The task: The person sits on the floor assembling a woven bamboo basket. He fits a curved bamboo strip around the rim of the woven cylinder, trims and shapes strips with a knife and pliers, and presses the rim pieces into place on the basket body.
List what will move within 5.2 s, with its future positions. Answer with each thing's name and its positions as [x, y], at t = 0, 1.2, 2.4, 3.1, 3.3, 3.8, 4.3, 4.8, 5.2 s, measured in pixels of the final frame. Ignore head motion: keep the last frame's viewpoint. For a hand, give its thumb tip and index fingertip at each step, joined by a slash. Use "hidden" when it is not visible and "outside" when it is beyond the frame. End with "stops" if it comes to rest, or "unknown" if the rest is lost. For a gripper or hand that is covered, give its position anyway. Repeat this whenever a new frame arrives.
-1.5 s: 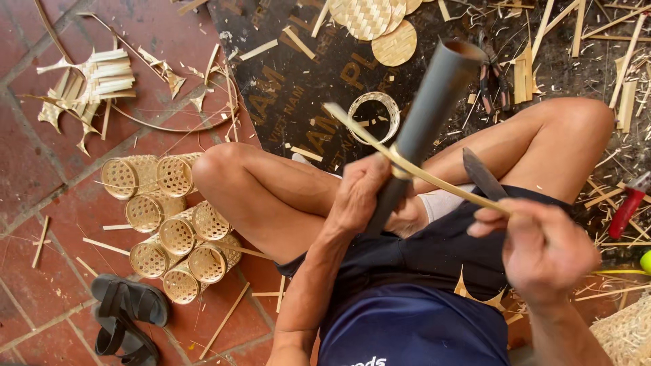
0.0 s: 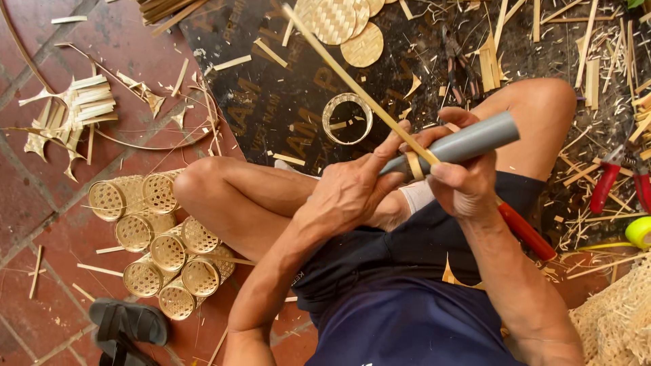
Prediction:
gray plastic pipe: [451, 148] [391, 210] [270, 92] [280, 131] stops
curved bamboo strip: [381, 112] [353, 227] [380, 128] [376, 161] [369, 160] [401, 113] [438, 117] [442, 116] [449, 110]
woven bamboo cylinder: [348, 119] [348, 119] [348, 119] [348, 119] [348, 119] [348, 119] [367, 117] [377, 112] [380, 110]
left hand: [397, 182]/[398, 131] [218, 178]/[205, 118] [294, 117]/[295, 108] [370, 209]/[381, 196] [368, 213]/[379, 204] [335, 139]/[317, 117] [346, 102]/[337, 101] [359, 93]/[351, 97] [362, 100]/[358, 105]
right hand: [437, 169]/[443, 112] [367, 201]/[373, 171] [417, 115]/[400, 113] [396, 199]/[394, 186] [398, 210]/[398, 195] [416, 171]/[420, 159] [448, 174]/[454, 168] [452, 174]/[459, 166] [457, 168]/[465, 159]

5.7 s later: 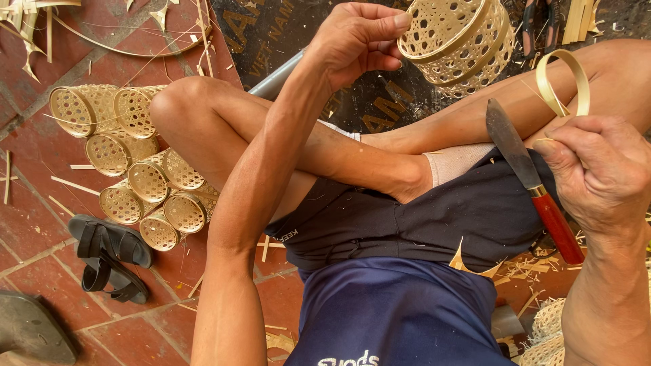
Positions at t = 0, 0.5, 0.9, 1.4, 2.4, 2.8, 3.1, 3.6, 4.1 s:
curved bamboo strip: [563, 54] [574, 51] [574, 52] [568, 52] [508, 60] [483, 31] [441, 44] [424, 46] [418, 46]
woven bamboo cylinder: [458, 41] [447, 38] [453, 54] [445, 75] [426, 84] [426, 75] [426, 75] [426, 74] [420, 73]
left hand: [404, 17]/[405, 24] [409, 24]/[407, 23] [417, 56]/[411, 38] [415, 74]/[409, 58] [408, 69]/[412, 41] [402, 109]/[415, 82] [400, 115]/[406, 104] [398, 117]/[403, 108] [399, 118]/[406, 104]
right hand: [540, 145]/[557, 140] [544, 143]/[562, 139] [545, 143]/[562, 140] [540, 140]/[555, 136] [489, 146]/[502, 139] [480, 119]/[483, 112] [458, 118]/[460, 109] [453, 114]/[445, 105] [429, 127]/[436, 115]

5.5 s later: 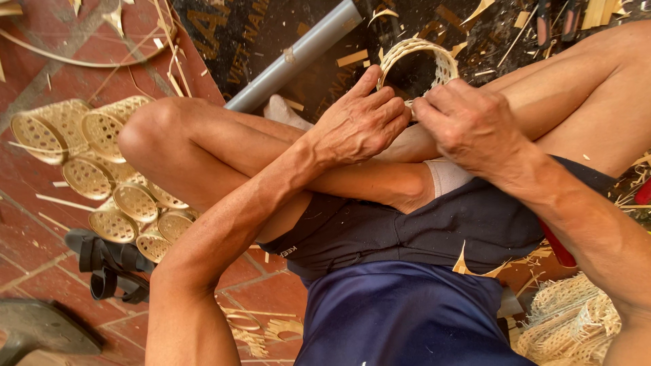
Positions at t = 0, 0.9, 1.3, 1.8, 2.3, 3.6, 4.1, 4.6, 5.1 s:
curved bamboo strip: [417, 45] [414, 58] [410, 58] [408, 62] [404, 66] [404, 62] [404, 53] [404, 58] [407, 201]
woven bamboo cylinder: [418, 75] [417, 79] [414, 78] [410, 77] [407, 81] [407, 81] [405, 78] [408, 92] [405, 229]
left hand: [398, 125]/[400, 114] [390, 123]/[402, 110] [403, 122]/[399, 112] [399, 118]/[394, 115] [397, 118]/[393, 115] [398, 131]/[408, 116] [391, 122]/[394, 111] [398, 139]/[406, 124] [395, 211]/[401, 192]
right hand: [431, 113]/[424, 103] [430, 118]/[448, 118] [425, 120]/[453, 114] [422, 119]/[448, 114] [418, 112]/[441, 112] [434, 119]/[439, 117] [429, 116]/[435, 112] [431, 129]/[427, 113] [440, 203]/[425, 181]

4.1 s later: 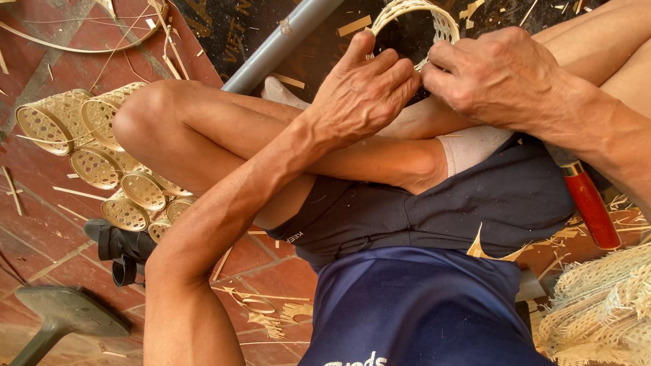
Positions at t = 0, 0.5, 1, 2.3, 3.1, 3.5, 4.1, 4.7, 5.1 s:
curved bamboo strip: [412, 7] [412, 10] [418, 174] [371, 213] [359, 219] [351, 204] [345, 169] [405, 158] [461, 113]
woven bamboo cylinder: [413, 35] [417, 47] [415, 202] [379, 233] [346, 216] [341, 215] [352, 211] [402, 209] [465, 153]
left hand: [400, 89]/[403, 77] [407, 106]/[416, 89] [405, 186]/[411, 165] [379, 223]/[368, 215] [367, 220]/[348, 224] [352, 217]/[347, 197] [341, 213]/[340, 182] [389, 204]/[375, 151] [410, 170]/[420, 121]
right hand: [442, 80]/[449, 75] [445, 92]/[440, 74] [455, 175]/[438, 151] [389, 214]/[380, 193] [371, 214]/[379, 206] [371, 202]/[361, 189] [383, 184]/[385, 175] [414, 238]/[399, 223] [514, 109]/[501, 90]

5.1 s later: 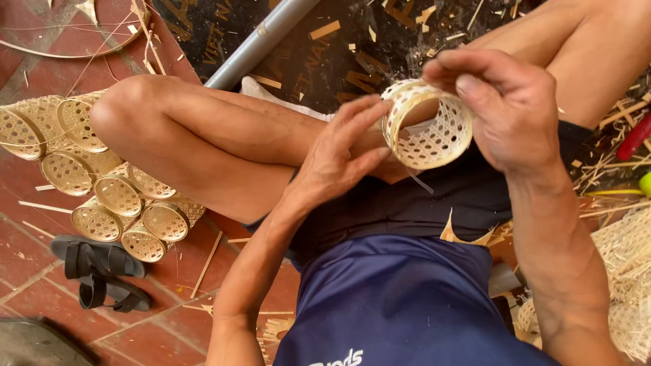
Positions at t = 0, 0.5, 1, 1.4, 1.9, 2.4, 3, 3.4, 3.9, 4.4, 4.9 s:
curved bamboo strip: [422, 94] [420, 83] [403, 74] [392, 85] [380, 105] [430, 88] outside [491, 32] [436, 78] [506, 95] [517, 58]
woven bamboo cylinder: [427, 124] [422, 117] [404, 106] [392, 108] [401, 78] [426, 84] [396, 59] [378, 58] stops
left hand: [382, 155]/[387, 104] [395, 112]/[397, 74] [370, 118]/[365, 77] [386, 92]/[366, 92] [399, 66]/[389, 39] [422, 132]/[431, 39] [394, 101]/[392, 33] [384, 124]/[400, 81] [410, 144]/[419, 131] [434, 160]/[445, 153] [444, 134]/[452, 128]
right hand: [466, 85]/[454, 69] [442, 99]/[447, 80] [431, 107]/[439, 77] [416, 107]/[425, 81] [398, 122]/[402, 110] [435, 124]/[428, 110] [535, 61]/[542, 75] [452, 144]/[448, 135] [567, 70]/[558, 48] [580, 187]/[596, 183] [531, 185]/[560, 170]

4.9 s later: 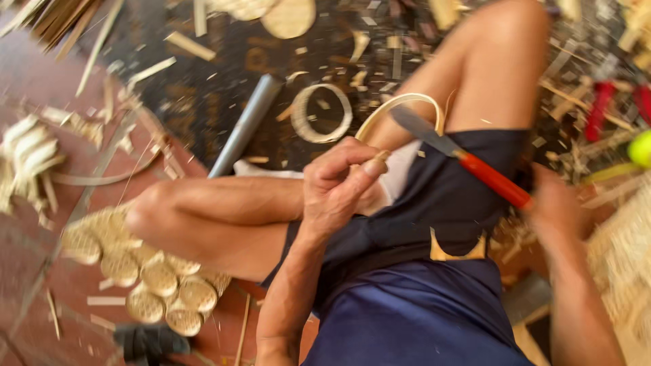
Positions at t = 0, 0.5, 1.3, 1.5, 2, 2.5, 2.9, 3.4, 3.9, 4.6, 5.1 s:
curved bamboo strip: [402, 98] [267, 124] [241, 120] [252, 118] [246, 127] [278, 125] [439, 92] [447, 79] [453, 84] [406, 70] [356, 147]
red-handled pruning shears: [614, 102] [614, 102] [614, 102] [614, 102] [614, 102] [614, 102] [593, 177] [471, 202] [467, 216] [598, 129] hidden
left hand: [371, 165]/[376, 158] [233, 168]/[242, 177] [195, 154]/[202, 171] [202, 145]/[209, 170] [200, 161]/[208, 178] [245, 160]/[250, 157] [396, 156]/[401, 148] [419, 185]/[422, 170] [416, 193]/[417, 178] [367, 147]/[377, 134] [324, 216]/[326, 208]
right hand: [528, 187]/[550, 166] [512, 79]/[525, 53] [445, 274]/[452, 253] [409, 296]/[425, 275] [447, 237]/[458, 238] [555, 123]/[632, 95] [561, 198]/[575, 182] [477, 218]/[481, 151] [467, 234]/[469, 170] [572, 149]/[597, 119] [477, 159]/[468, 122]

